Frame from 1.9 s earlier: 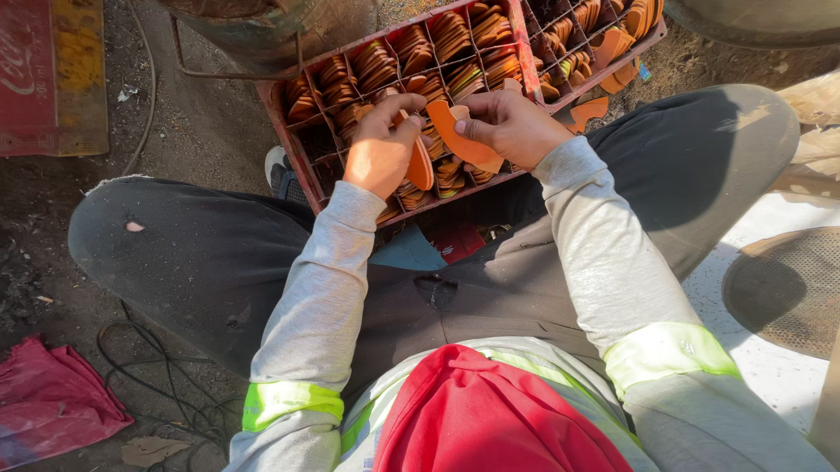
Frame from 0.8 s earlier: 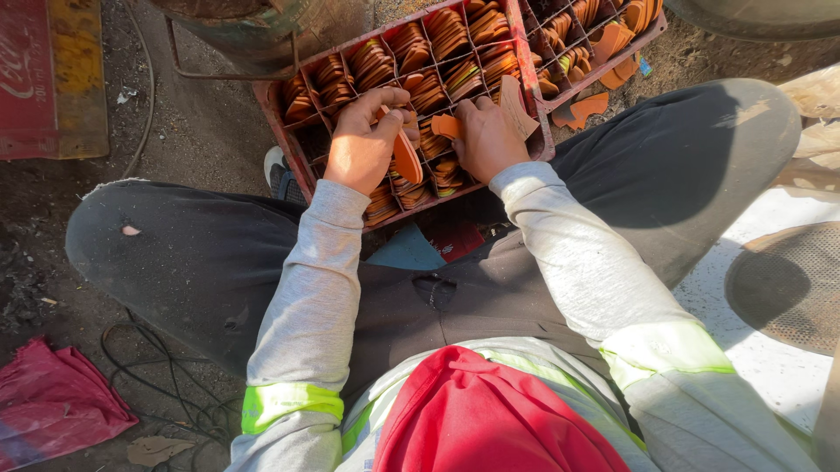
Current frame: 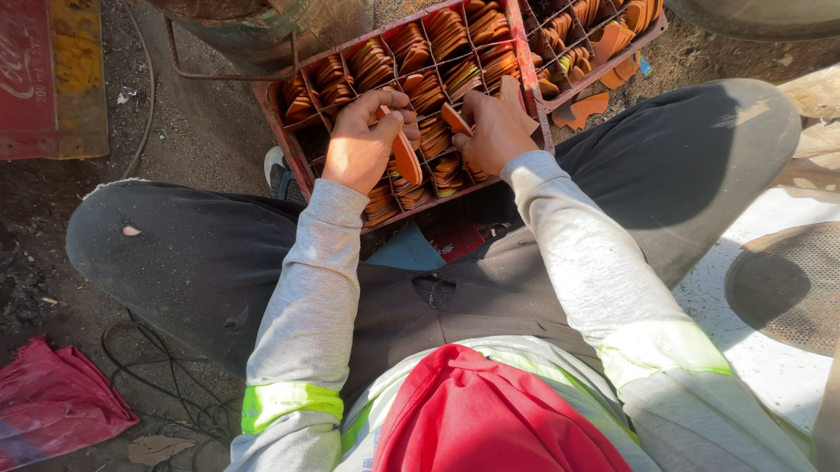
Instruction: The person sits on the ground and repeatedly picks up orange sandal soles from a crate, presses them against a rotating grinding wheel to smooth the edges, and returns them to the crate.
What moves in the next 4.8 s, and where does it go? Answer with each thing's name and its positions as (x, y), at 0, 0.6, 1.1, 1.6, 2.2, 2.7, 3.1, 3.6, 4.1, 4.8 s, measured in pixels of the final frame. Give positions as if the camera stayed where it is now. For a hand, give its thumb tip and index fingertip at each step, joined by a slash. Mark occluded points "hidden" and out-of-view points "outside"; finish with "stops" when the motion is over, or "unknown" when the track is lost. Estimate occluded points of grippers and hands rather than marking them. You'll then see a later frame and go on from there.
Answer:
curved orange sole piece: (407, 157) (404, 194) hidden hidden (404, 199) stops
curved orange sole piece: (454, 121) (453, 121) (461, 98) (463, 94) (418, 71) (436, 82) (441, 93) (406, 37) (371, 4) (394, 60)
left hand: (397, 114)/(405, 102) (414, 162)/(419, 150) (421, 204)/(420, 179) (425, 182)/(407, 155) (395, 82)/(398, 61) (438, 143)/(420, 95) (447, 144)/(430, 99) (420, 92)/(418, 66) (384, 55)/(393, 34) (397, 112)/(373, 65)
right hand: (455, 140)/(467, 119) (458, 148)/(467, 125) (468, 106)/(468, 86) (467, 98)/(482, 87) (427, 93)/(437, 70) (447, 87)/(463, 41) (443, 108)/(455, 92) (418, 46)/(413, 25) (393, 27)/outside (421, 84)/(397, 54)

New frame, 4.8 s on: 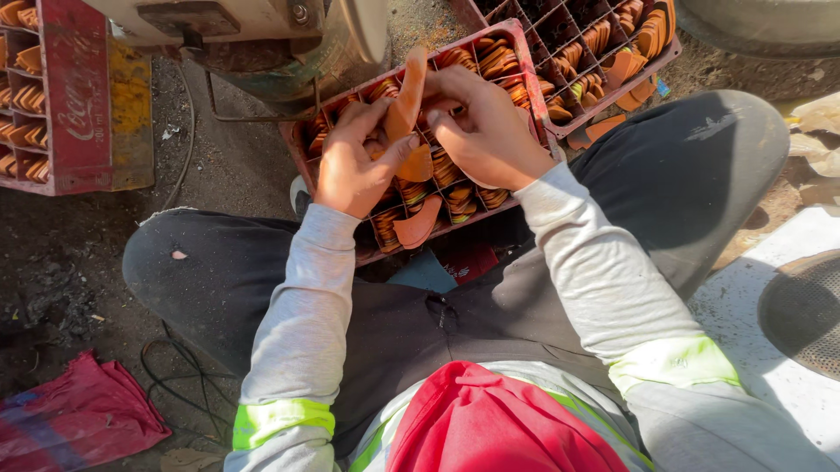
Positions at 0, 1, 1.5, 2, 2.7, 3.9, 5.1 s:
curved orange sole piece: (419, 224) (419, 224) (419, 224) (419, 224) (419, 224) hidden (433, 155)
curved orange sole piece: (408, 96) (424, 107) (383, 23) (400, 93) (400, 103) (457, 157) (456, 151)
left hand: (412, 143)/(389, 100) (406, 156)/(368, 102) (391, 78)/(407, 80) (401, 132)/(395, 115) (398, 143)/(400, 129) (424, 232)/(434, 204) (435, 177)/(430, 161)
right hand: (433, 117)/(410, 91) (448, 112)/(433, 77) (418, 44)/(384, 5) (445, 112)/(422, 101) (431, 128)/(412, 115) (480, 179)/(473, 159) (464, 147)/(458, 135)

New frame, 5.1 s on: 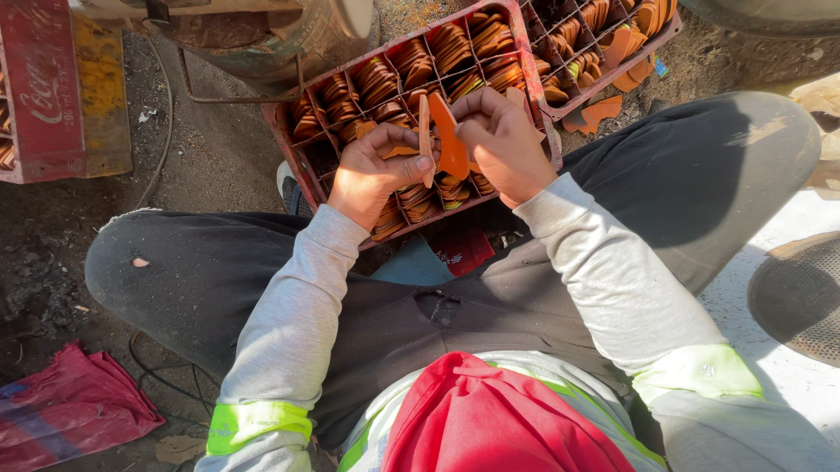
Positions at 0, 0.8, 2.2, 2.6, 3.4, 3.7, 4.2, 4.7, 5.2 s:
curved orange sole piece: (425, 139) (456, 149) (380, 129) (384, 118) (427, 173) (381, 145) (408, 175) (427, 196) (427, 196)
curved orange sole piece: (449, 138) (468, 153) stops
curved orange sole piece: hidden (481, 98) (429, 83) (383, 41) (409, 97) (421, 103) (447, 64) (414, 60) (372, 17)
left hand: (427, 162)/(422, 145) (446, 160)/(442, 152) (415, 144)/(391, 129) (397, 100)/(385, 91) (423, 170)/(424, 144) (405, 150)/(378, 99) (447, 211)/(451, 168) (429, 124)/(407, 77) (393, 70)/(397, 46)
right hand: (456, 130)/(450, 118) (474, 107)/(482, 100) (426, 78)/(445, 71) (408, 48)/(397, 18) (416, 119)/(405, 95) (444, 110)/(433, 94) (448, 77)/(460, 66) (407, 78)/(420, 52) (396, 30)/outside

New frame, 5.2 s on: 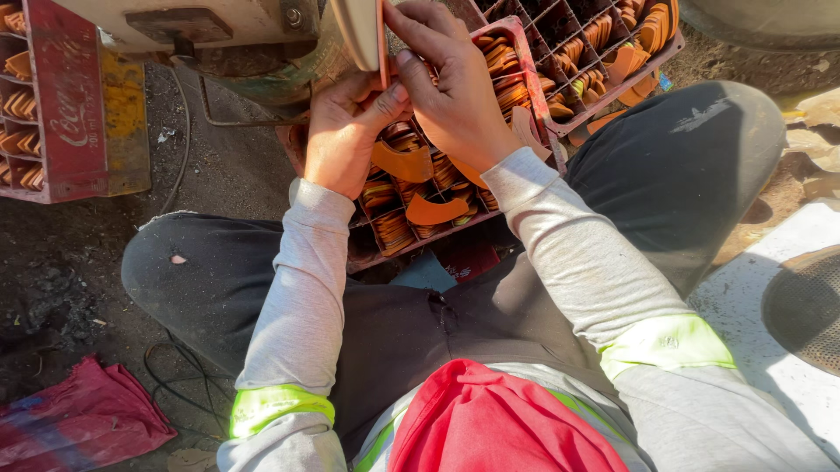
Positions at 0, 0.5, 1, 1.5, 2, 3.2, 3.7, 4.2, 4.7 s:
curved orange sole piece: (382, 45) (410, 107) (384, 55) (426, 117) (381, 34) (399, 126) (383, 38) (414, 118) (476, 157)
left hand: (402, 91)/(405, 69) (414, 159)/(392, 117) (405, 116)/(408, 91) (413, 145)/(399, 96) (394, 75)/(407, 72) (396, 151)/(389, 126) (400, 85)/(405, 75) (403, 147)/(389, 115) (437, 227)/(432, 196)
right hand: (404, 54)/(383, 4) (437, 135)/(411, 111) (410, 91)/(386, 36) (436, 112)/(426, 78) (417, 50)/outside (441, 146)/(413, 136) (416, 59)/(381, 17) (451, 126)/(422, 106) (497, 156)/(495, 141)

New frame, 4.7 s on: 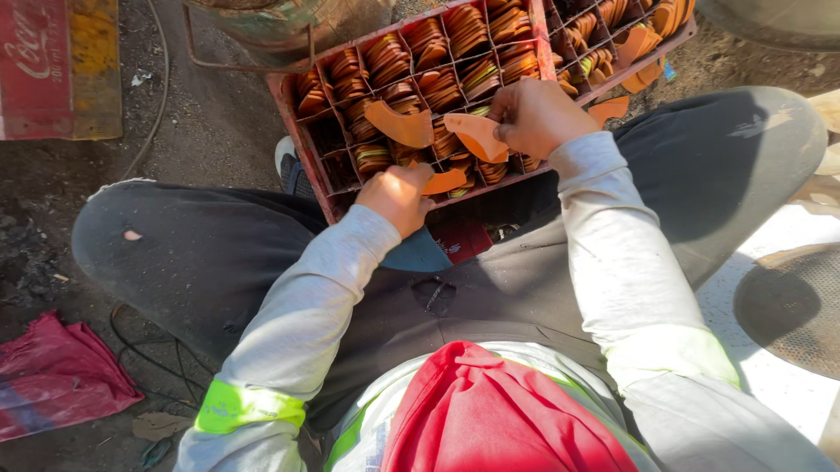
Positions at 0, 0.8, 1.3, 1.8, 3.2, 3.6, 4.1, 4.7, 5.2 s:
curved orange sole piece: (442, 181) (433, 120) (464, 124) (464, 125) (481, 138) stops
curved orange sole piece: (474, 131) (462, 129) (454, 128) hidden (461, 133) stops
wide notched orange sole piece: (531, 100) (531, 100) (531, 100) (531, 100) (519, 96) (523, 96) (523, 94) (547, 76) (517, 86)
left hand: (428, 201)/(426, 169) (436, 140)/(444, 128) (418, 127)/(406, 95) (400, 133)/(386, 104) (397, 131)/(394, 84) (402, 131)/(393, 84) (402, 127)/(390, 84) (401, 126)/(388, 86) (419, 120)/(411, 83)
right hand: (496, 132)/(495, 116) (476, 123)/(487, 114) (490, 152)/(488, 130) (483, 146)/(482, 137) (512, 124)/(528, 105) (521, 118)/(536, 105) (515, 118)/(537, 95) (565, 53)/(561, 46) (515, 97)/(526, 63)

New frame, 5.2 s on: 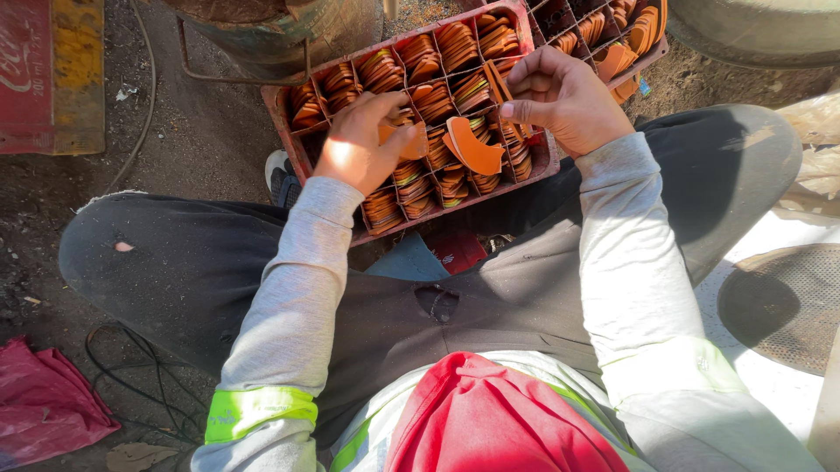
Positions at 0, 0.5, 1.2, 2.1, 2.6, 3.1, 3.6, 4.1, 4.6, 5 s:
curved orange sole piece: (474, 147) (474, 147) (474, 147) (474, 147) (474, 147) (453, 133) (445, 100) (417, 106) (385, 113) (426, 45)
wide notched orange sole piece: (508, 98) (472, 131) (444, 128) (452, 91) (491, 58) (507, 68) stops
left hand: (410, 133)/(402, 98) (433, 114)/(442, 112) (423, 109)/(426, 105) (413, 101)/(410, 79) (382, 114)/(372, 94) (367, 116)/(354, 91) (375, 133)/(361, 109) (363, 126)/(346, 101) (365, 133)/(349, 122) (426, 114)/(411, 67)
right hand: (504, 110)/(513, 78) (481, 116)/(472, 112) (447, 165)/(445, 121) (466, 132)/(461, 95) (494, 90)/(502, 61) (470, 156)/(467, 133) (458, 136)/(456, 103) (421, 146)/(427, 120) (397, 141)/(404, 123) (418, 84)/(431, 27)

